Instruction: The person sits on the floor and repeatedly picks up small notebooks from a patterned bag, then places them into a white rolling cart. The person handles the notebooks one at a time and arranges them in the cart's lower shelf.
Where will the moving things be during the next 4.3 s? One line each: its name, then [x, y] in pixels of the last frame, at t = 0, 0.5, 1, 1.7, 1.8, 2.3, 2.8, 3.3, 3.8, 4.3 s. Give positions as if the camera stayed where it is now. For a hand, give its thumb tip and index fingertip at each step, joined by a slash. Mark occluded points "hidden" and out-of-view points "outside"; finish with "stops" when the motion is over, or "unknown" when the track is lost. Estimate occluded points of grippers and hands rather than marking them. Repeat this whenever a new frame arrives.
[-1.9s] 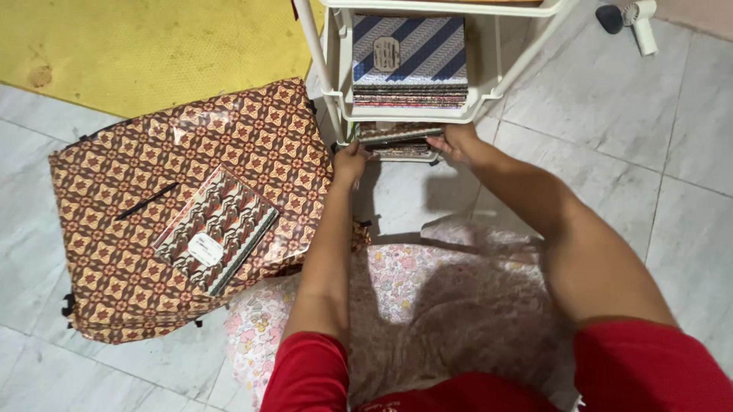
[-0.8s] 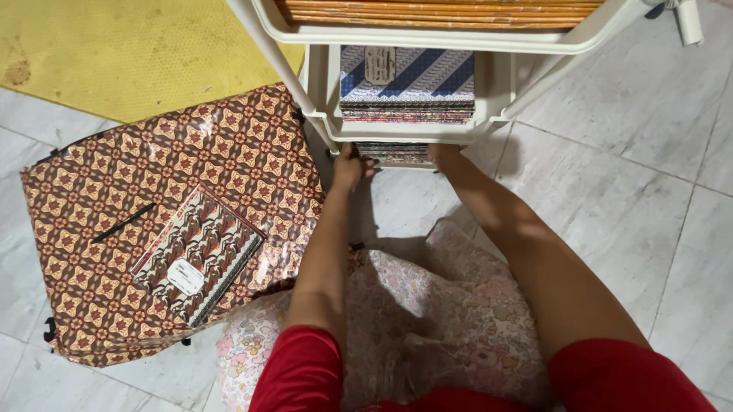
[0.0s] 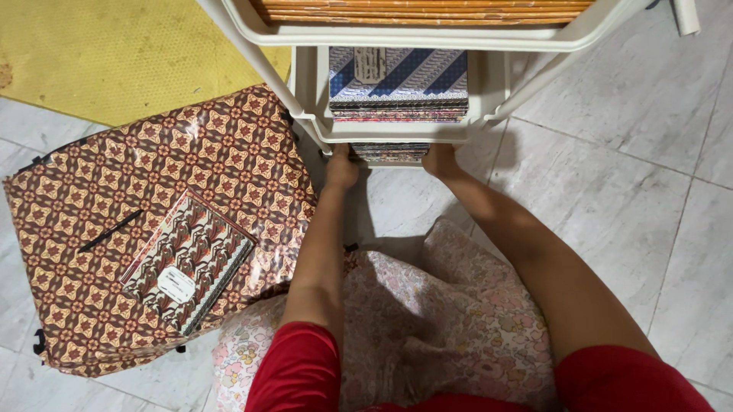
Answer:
brown and white patterned notebook: [189, 263] [189, 263] [189, 263] [191, 266] [191, 264] [193, 264] [260, 234] [337, 217] [399, 162] [390, 140]
left hand: [355, 162]/[348, 142] [356, 160]/[348, 143] [363, 171]/[365, 154] [175, 282]/[176, 267] [172, 292]/[170, 283] [183, 297]/[177, 273] [206, 276]/[202, 268] [304, 243]/[301, 227] [365, 183]/[360, 160] [350, 136]/[350, 123]
right hand: [426, 150]/[426, 134] [424, 147]/[425, 136] [417, 155]/[418, 145] [266, 222]/[268, 217] [259, 226]/[264, 216] [264, 223]/[261, 217] [326, 205]/[315, 189] [403, 214]/[397, 207] [444, 178]/[441, 175] [432, 119]/[432, 114]

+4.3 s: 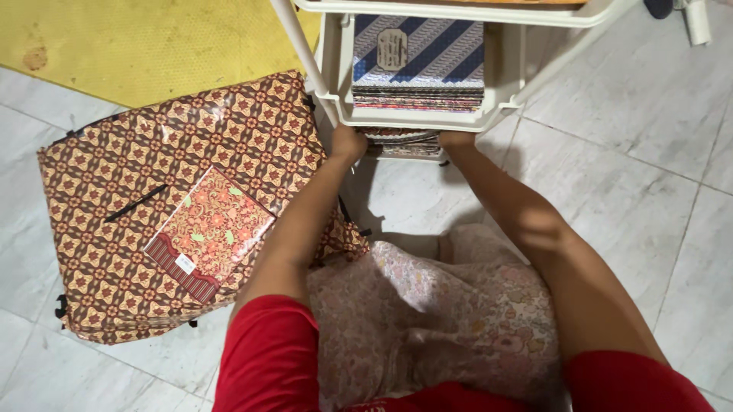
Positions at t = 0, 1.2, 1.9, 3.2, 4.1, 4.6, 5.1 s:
brown and white patterned notebook: [401, 136] [402, 142] [402, 147] [403, 152] [405, 151] [406, 148] [385, 125]
left hand: [360, 131]/[361, 119] [363, 145]/[363, 133] [363, 151]/[366, 137] [370, 156]/[372, 142] [385, 160]/[374, 141] [390, 172]/[374, 139] [349, 178]/[360, 159]
right hand: [442, 118]/[441, 113] [439, 151]/[435, 138] [433, 160]/[438, 139] [430, 169]/[442, 140] [435, 162]/[440, 152] [439, 165]/[433, 142] [407, 175]/[409, 173]

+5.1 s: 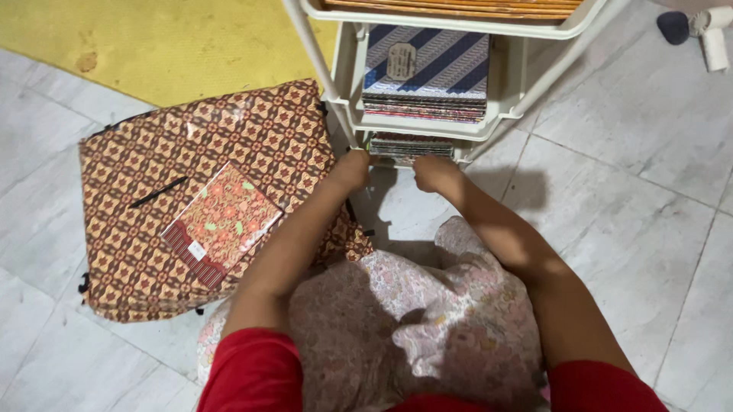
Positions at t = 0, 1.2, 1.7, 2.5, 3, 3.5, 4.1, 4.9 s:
orange floral notebook: [222, 225] [222, 225] [223, 218] [222, 217] [219, 214] [217, 214] [185, 218] [190, 221]
left hand: [365, 179]/[376, 162] [181, 269]/[180, 269] [195, 254]/[194, 258] [196, 254]/[195, 257] [188, 261]/[187, 261] [188, 259]/[187, 261] [150, 254]/[159, 257] [165, 264]/[158, 257]
right hand: [421, 178]/[423, 176] [274, 195]/[272, 191] [264, 193]/[264, 188] [263, 194]/[265, 188] [265, 192]/[260, 182] [259, 191]/[251, 178] [228, 186]/[223, 180] [240, 197]/[231, 182]

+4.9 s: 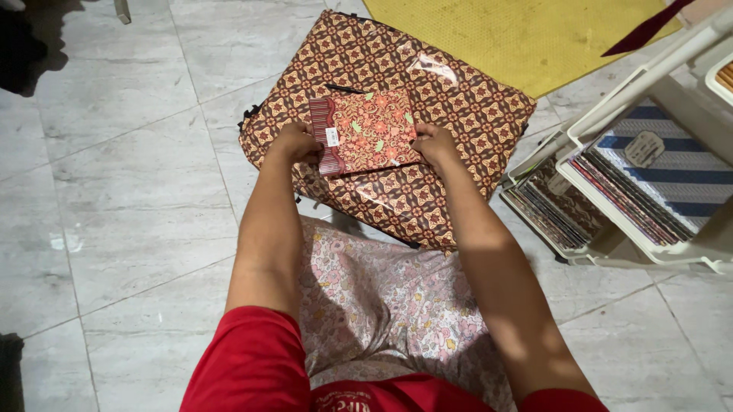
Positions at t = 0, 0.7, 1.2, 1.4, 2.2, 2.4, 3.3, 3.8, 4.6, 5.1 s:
orange floral notebook: [364, 132] [457, 167] [540, 230] [571, 239] [587, 223] [589, 228] [585, 230] [585, 231] stops
left hand: [320, 147]/[318, 138] [404, 158]/[410, 151] [491, 201]/[492, 197] [523, 219]/[530, 202] [557, 197]/[562, 186] [564, 196]/[570, 187] [553, 198]/[556, 191] [556, 201]/[560, 195] [560, 199]/[566, 193] [568, 191]/[568, 185]
right hand: [413, 145]/[414, 128] [496, 203]/[501, 190] [573, 276]/[579, 268] [599, 289]/[603, 285] [617, 250]/[628, 236] [616, 251]/[628, 237] [620, 248]/[632, 238] [622, 246]/[633, 238] [625, 243]/[634, 236] [638, 241]/[646, 237]

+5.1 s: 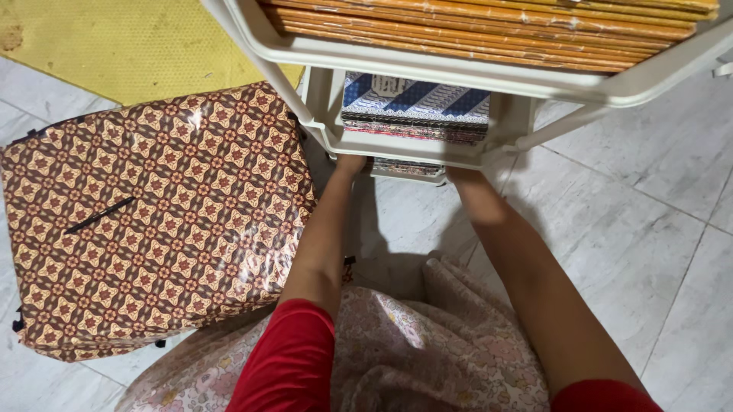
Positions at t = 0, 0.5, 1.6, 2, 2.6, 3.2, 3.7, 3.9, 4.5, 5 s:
orange floral notebook: [408, 164] [406, 161] [404, 167] [401, 167] [402, 173] [380, 222] stops
left hand: [368, 135]/[366, 128] [374, 131]/[371, 121] [374, 164]/[372, 148] [365, 155]/[366, 163] [365, 159]/[366, 153] [353, 157]/[356, 154] [329, 99]/[337, 99] [322, 89]/[337, 97] [307, 89]/[334, 102] [311, 94]/[338, 104]
right hand: [450, 134]/[454, 125] [450, 133]/[454, 124] [425, 169]/[424, 161] [424, 158]/[424, 155] [423, 161]/[425, 157] [450, 177]/[442, 178] [469, 120]/[466, 101] [460, 125]/[449, 117] [468, 118]/[458, 111] [465, 121]/[458, 114]

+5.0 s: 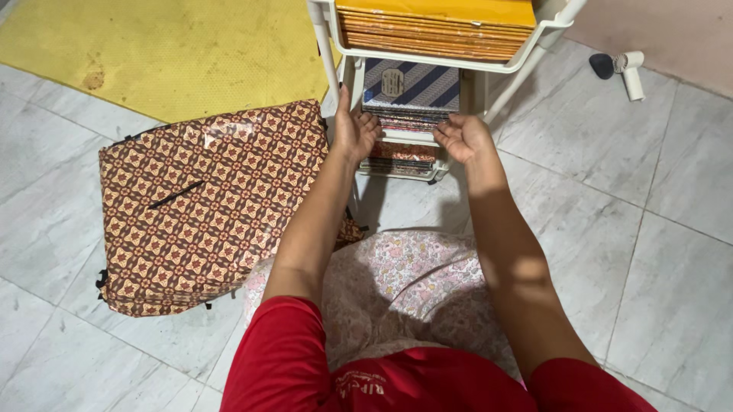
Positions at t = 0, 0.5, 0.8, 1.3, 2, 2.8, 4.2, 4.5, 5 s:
left hand: [343, 87]/[357, 105] [365, 124]/[379, 81] [372, 127]/[361, 78] [373, 123]/[365, 96] [372, 122]/[368, 105] [380, 129]/[358, 75] [374, 117]/[365, 85] [373, 118]/[368, 93] [374, 117]/[369, 91]
right hand: [454, 117]/[447, 116] [457, 120]/[461, 84] [460, 115]/[464, 81] [465, 114]/[464, 93] [459, 114]/[457, 126] [451, 125]/[451, 95] stops

